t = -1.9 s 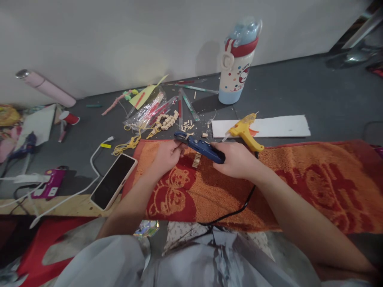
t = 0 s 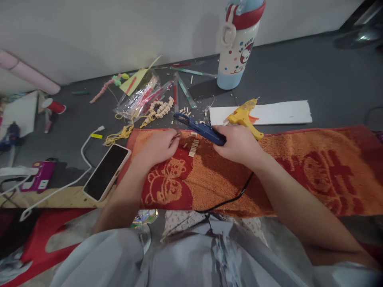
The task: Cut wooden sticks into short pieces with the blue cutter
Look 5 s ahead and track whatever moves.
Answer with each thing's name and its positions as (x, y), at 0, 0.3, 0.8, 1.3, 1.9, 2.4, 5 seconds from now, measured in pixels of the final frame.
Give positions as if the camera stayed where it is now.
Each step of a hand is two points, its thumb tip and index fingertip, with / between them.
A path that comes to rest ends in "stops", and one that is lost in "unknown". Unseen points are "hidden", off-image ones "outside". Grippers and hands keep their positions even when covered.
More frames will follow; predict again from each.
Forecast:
left hand: (178, 138)/(176, 141) (185, 147)/(181, 148) (190, 158)/(188, 160) (188, 157)/(183, 158) stops

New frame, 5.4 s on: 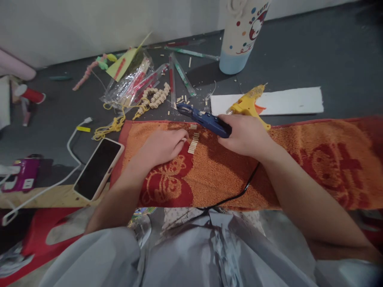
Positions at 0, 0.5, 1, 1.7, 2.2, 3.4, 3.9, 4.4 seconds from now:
left hand: (183, 142)/(185, 140) (183, 137)/(186, 137) (184, 138)/(188, 134) (182, 135)/(182, 136) (182, 133)/(182, 136) (189, 132)/(188, 134) (190, 131)/(191, 132) (190, 131)/(192, 132)

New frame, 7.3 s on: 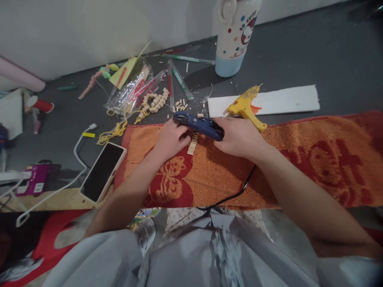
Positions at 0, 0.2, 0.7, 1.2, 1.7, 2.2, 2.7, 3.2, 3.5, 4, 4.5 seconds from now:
blue cutter: (199, 124) (198, 124) (203, 117) (196, 123) (193, 127) (203, 114) (201, 115) (199, 122) (199, 123) stops
thin wooden stick: hidden hidden (176, 121) (167, 120) (168, 119) (180, 128) (186, 130) (186, 138) (185, 140) (180, 144) (179, 143)
left hand: (188, 135)/(191, 134) (188, 135)/(191, 134) (177, 123)/(177, 124) (170, 117)/(169, 122) (173, 118)/(172, 122) (180, 128)/(181, 126) (187, 133)/(189, 131) (186, 139)/(187, 140) (186, 142)/(187, 141) (184, 146)/(185, 146) (184, 145)/(183, 146)
right hand: (216, 138)/(214, 130) (215, 138)/(213, 130) (216, 137)/(211, 123) (212, 144)/(204, 120) (209, 146)/(201, 121) (213, 138)/(209, 116) (213, 137)/(209, 117) (213, 140)/(210, 115) (212, 140)/(208, 116) stops

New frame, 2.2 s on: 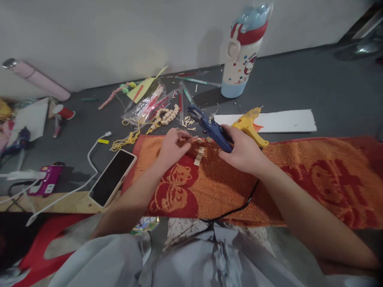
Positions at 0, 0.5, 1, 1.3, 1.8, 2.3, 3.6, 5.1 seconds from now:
blue cutter: (211, 128) (209, 129) (207, 135) (206, 136) (206, 138) (206, 138) (216, 126) (215, 128)
thin wooden stick: (189, 140) (195, 141) (194, 149) (193, 151) (188, 154) stops
left hand: (190, 140)/(190, 138) (195, 144)/(197, 143) (194, 151)/(195, 151) (194, 152)/(195, 152) (192, 156)/(193, 157) (192, 156)/(191, 156) (192, 155)/(191, 155) (191, 158)/(191, 157)
right hand: (220, 150)/(216, 131) (220, 150)/(216, 132) (219, 152)/(217, 130) (218, 153)/(215, 131) (218, 154)/(215, 131) (218, 155)/(214, 131) (223, 146)/(210, 140) (220, 147)/(207, 138)

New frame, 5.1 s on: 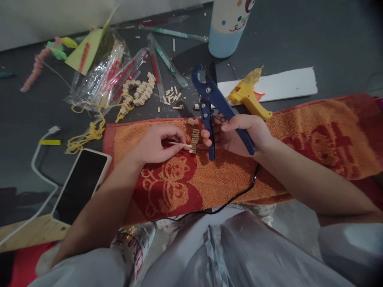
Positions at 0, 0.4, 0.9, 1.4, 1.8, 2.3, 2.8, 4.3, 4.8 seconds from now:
blue cutter: (214, 102) (216, 97) (216, 97) (215, 96) (215, 97) (218, 95) (218, 94) (219, 94) (222, 91)
right hand: (222, 128)/(204, 119) (225, 126)/(205, 117) (224, 126)/(204, 115) (224, 126)/(204, 117) (224, 125)/(204, 118) (226, 123)/(206, 113) (226, 122)/(209, 112) (226, 122)/(208, 111) (228, 119)/(210, 107)

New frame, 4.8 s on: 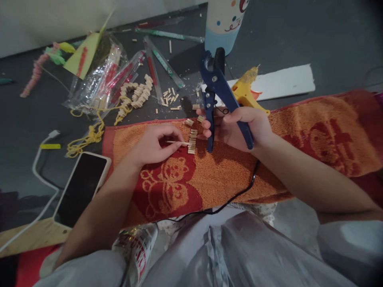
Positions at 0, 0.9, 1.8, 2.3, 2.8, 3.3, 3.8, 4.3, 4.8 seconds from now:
blue cutter: (218, 92) (221, 89) (221, 85) (220, 85) (221, 85) stops
right hand: (225, 119)/(206, 108) (226, 116)/(210, 108) (226, 117)/(213, 107) (225, 116)/(213, 108) (227, 116)/(209, 105) (226, 117)/(208, 106) (226, 117)/(211, 107) (225, 116)/(218, 111) (226, 114)/(209, 106)

